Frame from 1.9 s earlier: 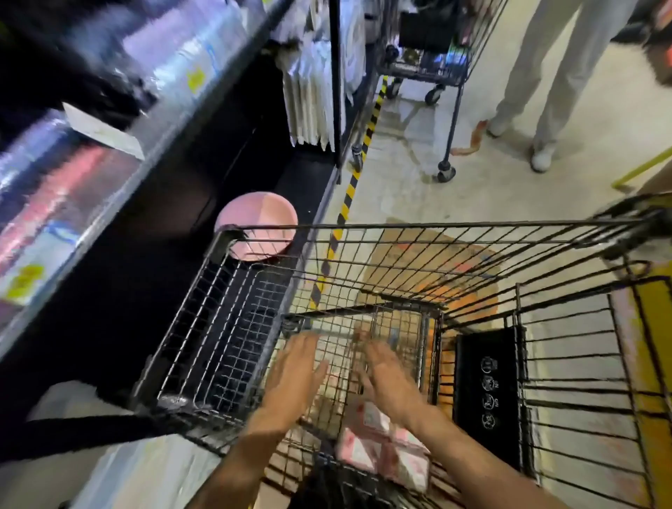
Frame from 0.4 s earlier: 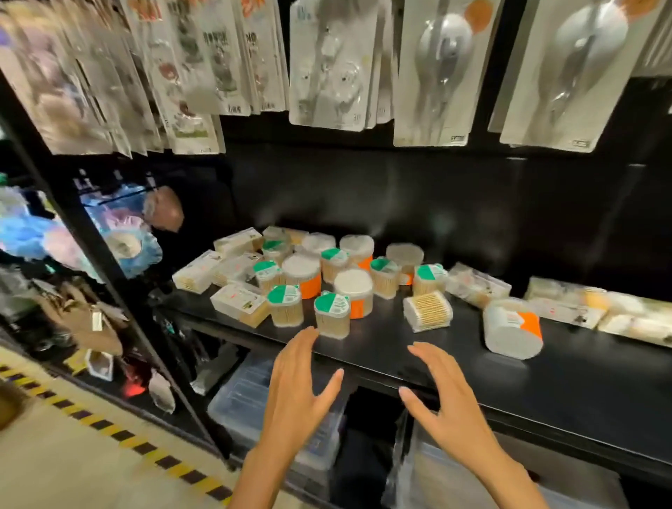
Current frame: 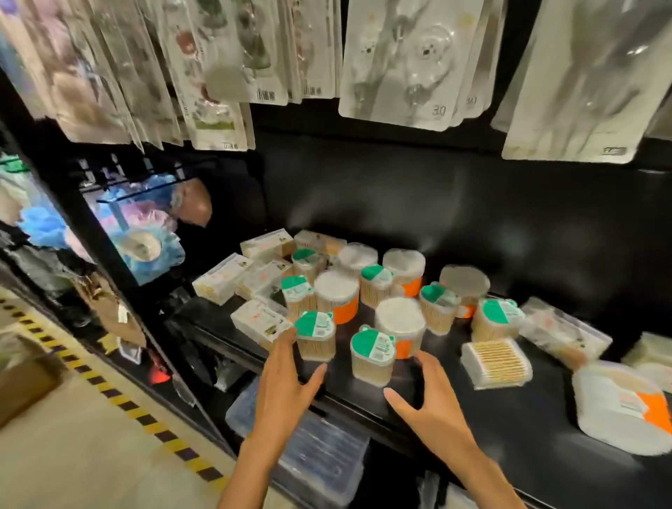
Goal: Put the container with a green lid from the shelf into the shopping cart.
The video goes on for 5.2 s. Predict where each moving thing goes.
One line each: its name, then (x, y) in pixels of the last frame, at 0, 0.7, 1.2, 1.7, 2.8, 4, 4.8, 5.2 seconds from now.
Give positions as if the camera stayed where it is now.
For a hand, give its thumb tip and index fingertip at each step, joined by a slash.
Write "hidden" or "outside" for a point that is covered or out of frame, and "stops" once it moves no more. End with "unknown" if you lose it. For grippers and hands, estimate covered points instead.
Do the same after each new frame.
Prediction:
green-lidded cotton swab container: (315, 335) (326, 338) (370, 353) outside hidden hidden hidden hidden
green-lidded cotton swab container: (373, 355) (369, 356) (438, 400) outside hidden hidden hidden hidden
left hand: (328, 364)/(301, 327) (338, 364)/(320, 319) (379, 389)/(369, 339) outside unknown
right hand: (384, 392)/(404, 348) (345, 374)/(376, 340) (406, 415)/(448, 390) outside unknown

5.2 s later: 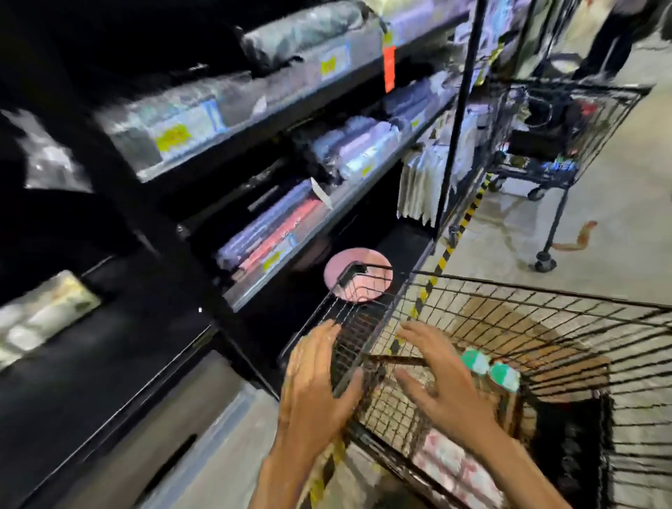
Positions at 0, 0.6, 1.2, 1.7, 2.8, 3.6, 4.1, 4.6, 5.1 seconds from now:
left hand: (360, 366)/(339, 326) outside unknown
right hand: (391, 367)/(389, 329) outside unknown

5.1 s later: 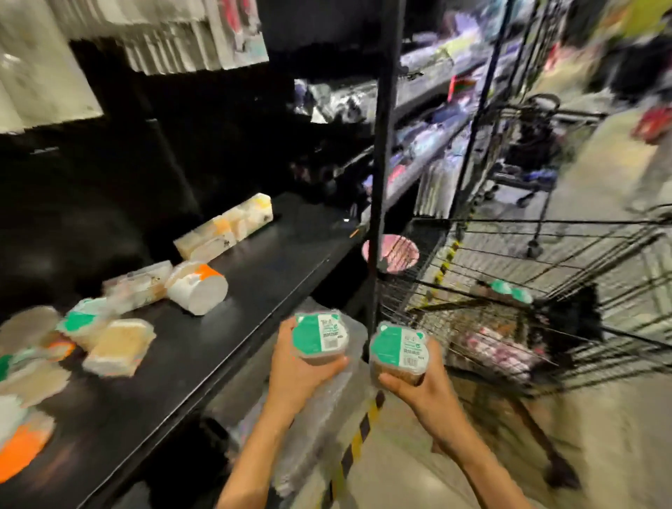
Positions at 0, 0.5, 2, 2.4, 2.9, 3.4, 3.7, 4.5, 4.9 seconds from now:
green-lidded cotton swab container: (320, 337) (493, 276) (498, 298) (498, 299) (500, 298) (500, 298) (500, 298) hidden hidden
green-lidded cotton swab container: (398, 354) (583, 302) (518, 312) (519, 309) (522, 308) (522, 308) (522, 308) hidden hidden
left hand: (349, 369)/(314, 323) (511, 301)/(492, 264) (502, 309)/(495, 296) (502, 310)/(495, 296) (498, 274)/(492, 263) (488, 225)/(472, 218) (456, 230)/(432, 219) (247, 267)/(222, 252) (162, 280)/(131, 276)
right hand: (379, 382)/(399, 337) (558, 316)/(592, 292) (513, 316)/(524, 315) (511, 311)/(523, 308) (526, 283)/(526, 280) (507, 224)/(498, 219) (478, 226)/(461, 215) (280, 251)/(269, 235) (198, 266)/(183, 247)

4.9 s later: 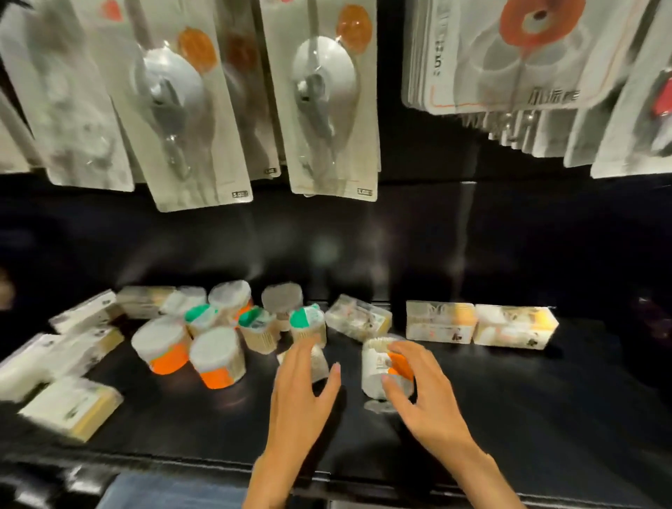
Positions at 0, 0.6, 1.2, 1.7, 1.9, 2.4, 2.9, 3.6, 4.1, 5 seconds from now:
green-lidded cotton swab container: (258, 329) (258, 329) (276, 326) (279, 325) (282, 326) (287, 304) (441, 378) hidden hidden outside
green-lidded cotton swab container: (308, 325) (308, 325) (311, 320) (327, 328) (327, 326) (346, 313) (520, 447) hidden hidden hidden
left hand: (339, 364)/(325, 338) (274, 335)/(254, 312) (289, 337)/(271, 317) (294, 338)/(284, 320) (300, 346)/(281, 319) (305, 324)/(286, 296) (462, 417)/(441, 365) unknown
right hand: (382, 376)/(384, 344) (306, 333)/(319, 306) (300, 332)/(310, 318) (309, 345)/(323, 329) (310, 340)/(321, 326) (314, 328)/(345, 300) (472, 470)/(526, 434) unknown

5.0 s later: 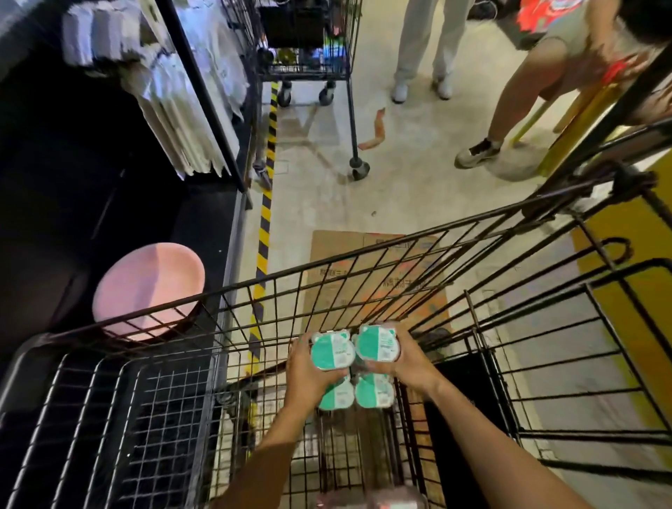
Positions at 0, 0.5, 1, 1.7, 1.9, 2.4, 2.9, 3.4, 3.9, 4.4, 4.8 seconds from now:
left hand: (346, 377)/(321, 340) (342, 376)/(318, 339) (300, 407)/(282, 352) unknown
right hand: (366, 371)/(380, 334) (374, 378)/(384, 332) (360, 391)/(357, 351) unknown

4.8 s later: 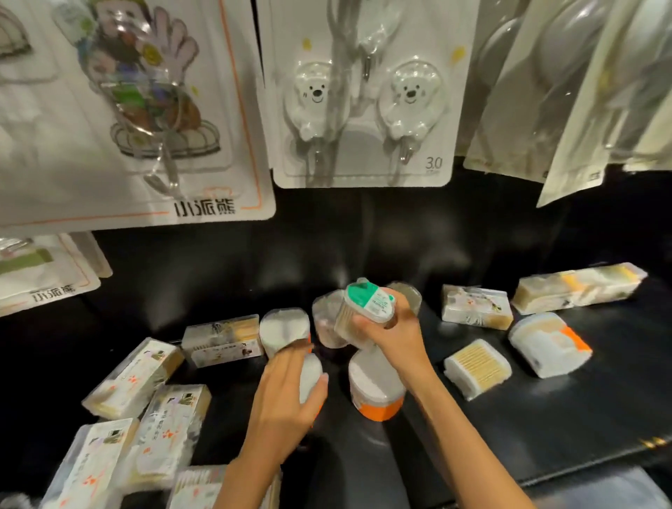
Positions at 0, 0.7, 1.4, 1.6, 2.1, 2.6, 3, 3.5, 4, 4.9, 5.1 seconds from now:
green-lidded cotton swab container: (364, 312) (529, 406) (547, 411) (550, 409) (543, 409) (543, 409) (537, 406) (553, 413) outside outside outside
green-lidded cotton swab container: (477, 368) (477, 368) (477, 368) (477, 368) (480, 382) (476, 403) (470, 398) (475, 397) outside outside outside
left hand: (324, 377)/(311, 348) (442, 470)/(438, 444) (459, 410)/(448, 397) (457, 359)/(440, 341) (487, 385)/(473, 361) (497, 438)/(457, 391) (501, 431)/(470, 386) (510, 424)/(464, 383) outside outside outside
right hand: (355, 322)/(374, 294) (514, 408)/(530, 378) (547, 443)/(549, 395) (544, 442)/(546, 388) (530, 437)/(542, 398) (530, 438)/(545, 397) (525, 437)/(540, 396) (542, 446)/(561, 405) outside outside outside

